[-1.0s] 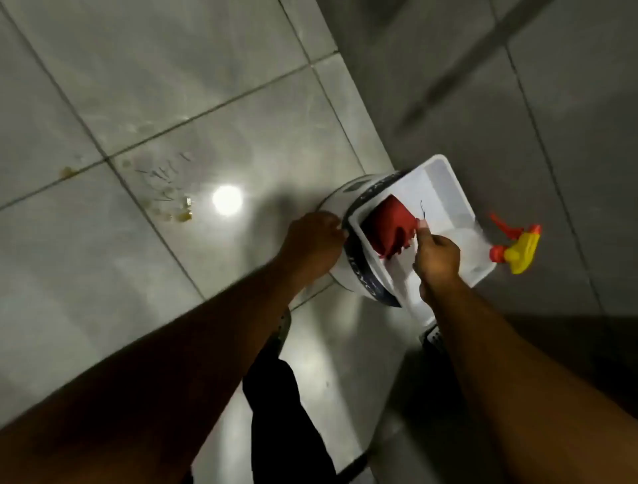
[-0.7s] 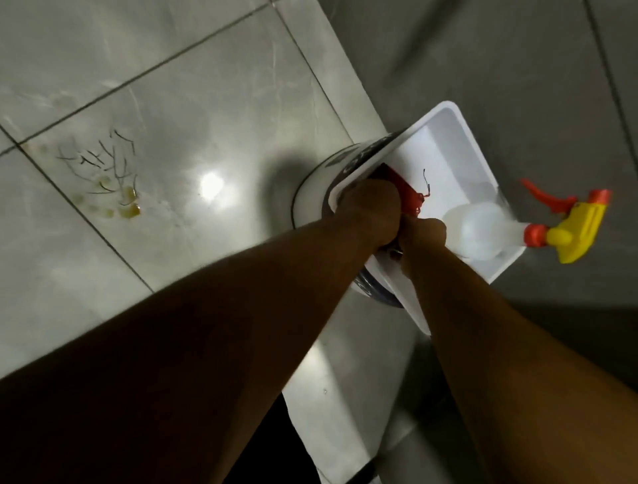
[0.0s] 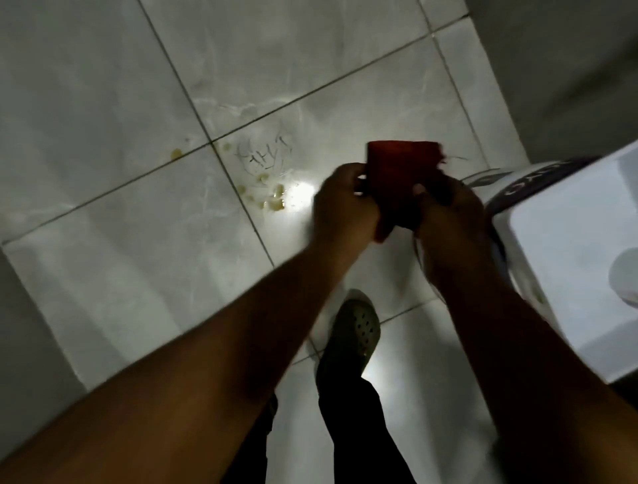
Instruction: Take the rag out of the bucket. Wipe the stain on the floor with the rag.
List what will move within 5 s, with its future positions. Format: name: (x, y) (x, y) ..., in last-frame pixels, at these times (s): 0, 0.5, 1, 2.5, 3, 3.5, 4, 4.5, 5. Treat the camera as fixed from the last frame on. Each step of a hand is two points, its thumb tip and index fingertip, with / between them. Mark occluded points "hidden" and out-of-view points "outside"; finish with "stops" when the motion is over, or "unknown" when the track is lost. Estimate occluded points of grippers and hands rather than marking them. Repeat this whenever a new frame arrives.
red frayed rag: (403, 182) (274, 220) (294, 212) (253, 159) (262, 139) (232, 122) (285, 106) (253, 146) (215, 167)
left hand: (377, 194)/(369, 167) (233, 218)/(227, 205) (196, 228)/(173, 200) (174, 191)/(140, 171) (170, 184)/(135, 164) (153, 187)/(112, 168) (165, 183)/(127, 161) (182, 178)/(147, 156) (184, 179)/(149, 158)
right hand: (417, 187)/(417, 171) (285, 212)/(298, 200) (283, 232)/(290, 208) (226, 188)/(246, 153) (226, 151)/(253, 127) (199, 139)/(220, 114) (264, 122)/(281, 97) (246, 173)/(246, 141) (207, 202)/(205, 170)

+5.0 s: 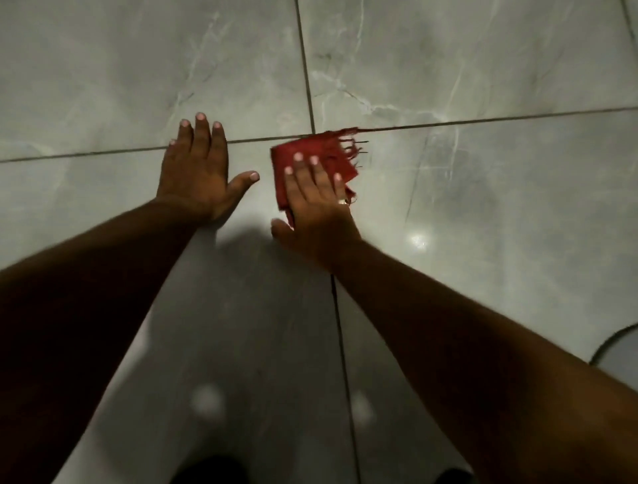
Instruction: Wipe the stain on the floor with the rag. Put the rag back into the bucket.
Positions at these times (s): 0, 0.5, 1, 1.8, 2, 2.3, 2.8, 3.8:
red frayed rag: (313, 172) (455, 194) (450, 203) (459, 181) (357, 201) (435, 264) (435, 268) hidden
left hand: (256, 171)/(214, 123) (263, 176)/(224, 130) (252, 187)/(222, 142) (258, 167)/(217, 126) (269, 169)/(227, 131) (269, 217)/(220, 178) (411, 273)/(395, 263) unknown
right hand: (278, 220)/(292, 171) (399, 197)/(444, 180) (416, 236)/(440, 195) (409, 195)/(451, 168) (311, 256)/(334, 198) (391, 307)/(417, 257) (449, 282)/(449, 289) unknown

